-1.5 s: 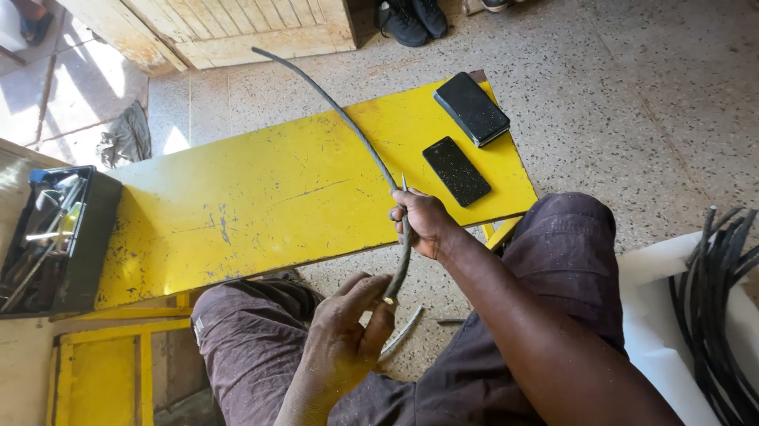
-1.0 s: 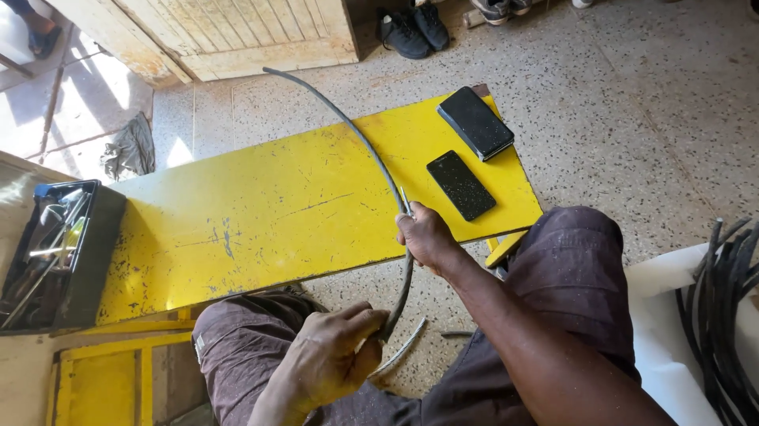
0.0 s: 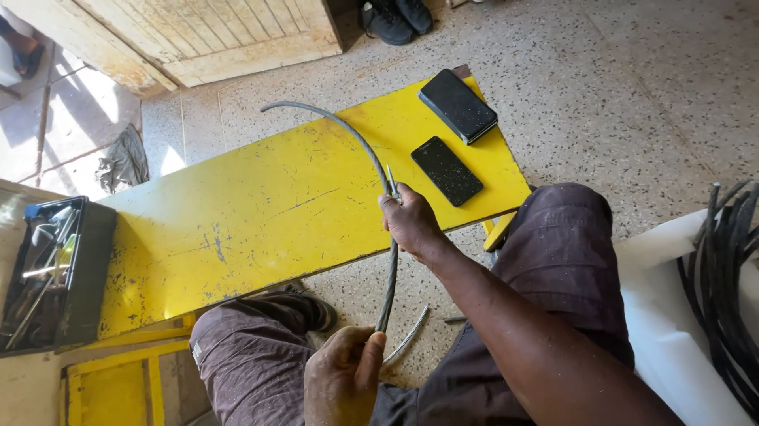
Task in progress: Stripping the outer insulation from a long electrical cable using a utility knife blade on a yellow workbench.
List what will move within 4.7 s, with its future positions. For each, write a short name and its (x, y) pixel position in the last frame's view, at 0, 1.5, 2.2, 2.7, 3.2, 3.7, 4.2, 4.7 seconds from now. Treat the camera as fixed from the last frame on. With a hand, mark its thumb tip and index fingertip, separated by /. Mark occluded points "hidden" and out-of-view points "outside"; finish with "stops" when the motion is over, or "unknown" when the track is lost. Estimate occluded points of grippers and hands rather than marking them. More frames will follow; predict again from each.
black cable with twisted metal core: (381, 174) (355, 185) (364, 189) (320, 237) (320, 235) (330, 240) (312, 249) (318, 250)
slim pointed metal tool: (393, 186) (398, 207) (394, 198) (349, 302) (346, 270) (354, 267) (357, 277) (359, 287)
left hand: (380, 335)/(378, 338) (405, 340)/(420, 326) (401, 347)/(382, 314) (355, 328)/(351, 346) (373, 331)/(379, 345) (352, 332)/(353, 366) (332, 318)/(344, 324) (354, 319)/(364, 333)
right hand: (383, 195)/(398, 180) (387, 216)/(381, 220) (376, 204)/(375, 213) (346, 322)/(345, 323) (337, 283)/(357, 308) (343, 281)/(369, 277) (333, 313)/(321, 314) (351, 290)/(359, 304)

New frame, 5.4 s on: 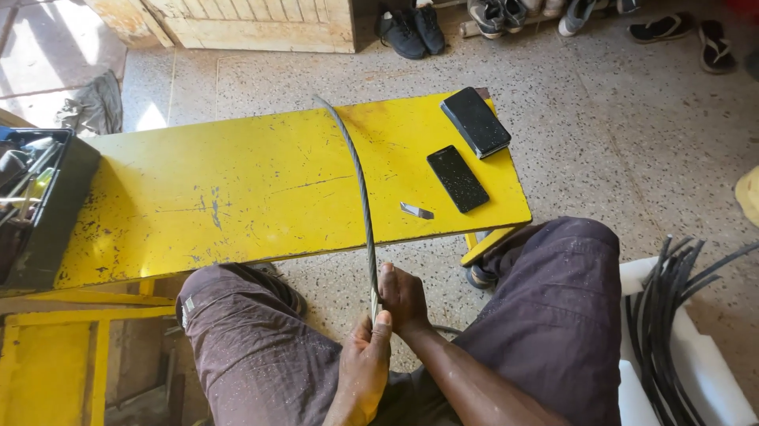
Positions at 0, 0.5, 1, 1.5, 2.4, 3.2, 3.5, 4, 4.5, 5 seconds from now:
black cable with twisted metal core: (368, 225) (368, 223) (368, 220) (317, 198) (250, 148) (261, 200) (271, 170) (266, 157) (325, 116) (266, 189)
black insulation sheath: hidden (382, 264) (382, 288) (324, 187) (275, 173) (273, 229) (277, 188) (346, 125) (429, 82) (311, 184)
slim pointed metal tool: hidden hidden (389, 197) hidden hidden hidden hidden hidden hidden (413, 134)
left hand: (384, 313)/(395, 324) (371, 346)/(367, 368) (374, 326)/(396, 329) (322, 263)/(340, 305) (286, 248)/(310, 248) (248, 212)/(255, 203) (277, 182)/(280, 186) (255, 180)/(255, 180) (332, 124)/(340, 145) (282, 249)/(283, 282)
right hand: (388, 265)/(383, 295) (386, 278)/(384, 294) (381, 200)/(357, 218) (328, 168)/(329, 209) (287, 191)/(311, 190) (272, 239)/(293, 247) (278, 198)/(292, 205) (419, 197)/(413, 210) (503, 215)/(489, 208) (371, 140)/(374, 99)

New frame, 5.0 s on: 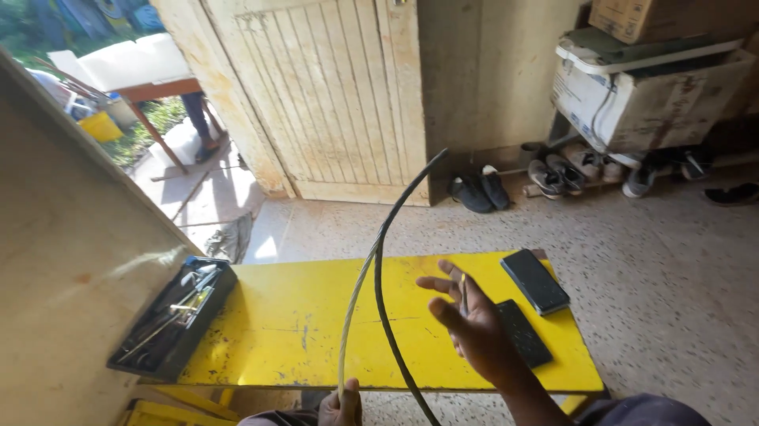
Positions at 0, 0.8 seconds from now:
black cable with twisted metal core: (349, 319) (353, 299)
black insulation sheath: (384, 319) (358, 293)
left hand: (352, 376)/(348, 410) (348, 306)/(349, 305)
right hand: (431, 299)/(438, 266) (354, 310)/(360, 322)

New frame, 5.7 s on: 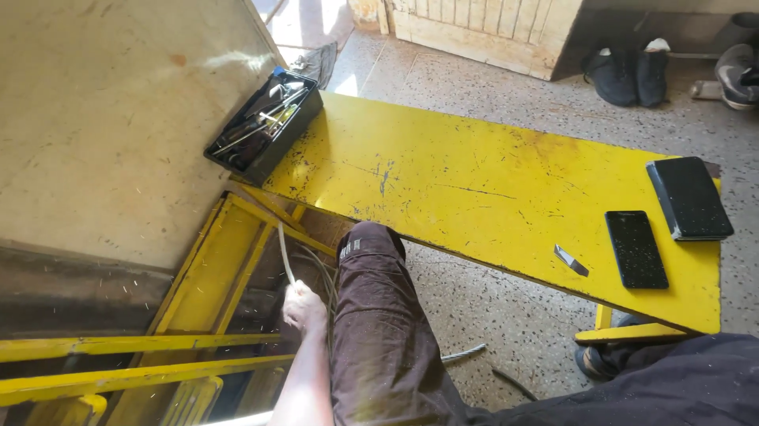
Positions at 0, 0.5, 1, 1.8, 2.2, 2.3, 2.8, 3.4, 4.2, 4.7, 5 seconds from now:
black insulated cable: hidden hidden hidden hidden outside outside outside (502, 297) (451, 288) (443, 279) (430, 259)
small utility knife blade: (570, 260) (570, 260) (570, 260) (570, 260) (570, 260) (570, 260) (570, 260) (570, 260) (568, 244) (566, 247) (549, 271)
slim pointed metal tool: hidden hidden hidden outside outside outside hidden (689, 213) (674, 255) stops
left hand: (301, 282)/(303, 291) (248, 288)/(254, 287) unknown

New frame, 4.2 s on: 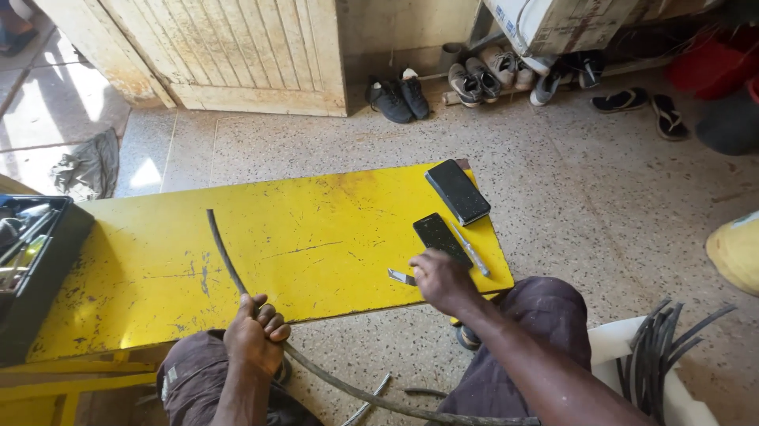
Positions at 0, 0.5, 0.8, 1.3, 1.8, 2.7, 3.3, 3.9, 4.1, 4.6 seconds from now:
black insulated cable: (320, 375) (309, 369) (288, 356) (308, 362) (356, 366) (344, 336) (348, 340) (352, 333) (363, 340) (355, 326)
small utility knife blade: (401, 277) (399, 283) (389, 323) (351, 339) (376, 295) (337, 291) (344, 273) (361, 249) (362, 237) (335, 223)
left hand: (242, 299)/(262, 300) (247, 310)/(268, 304) (204, 290)/(223, 280) (261, 296)/(284, 286) (340, 321)/(359, 330) (354, 329)/(346, 327) (363, 318)/(348, 284) (353, 302)/(350, 277) (352, 298)/(342, 271) (359, 289)/(347, 259)
right hand: (417, 268)/(411, 260) (398, 293)/(396, 283) (386, 323)/(386, 332) (352, 343)/(350, 353) (374, 300)/(374, 314) (336, 297)/(335, 291) (348, 270)/(344, 277) (359, 251)/(365, 266) (359, 237)/(360, 250) (332, 215)/(335, 228)

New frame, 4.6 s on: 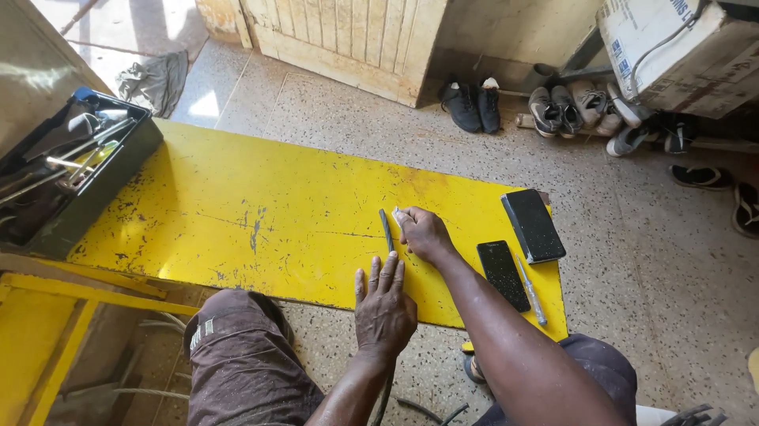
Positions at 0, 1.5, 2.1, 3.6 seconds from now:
small utility knife blade: (398, 218) (380, 204) stops
right hand: (400, 210)/(396, 223) (386, 200)/(380, 194) stops

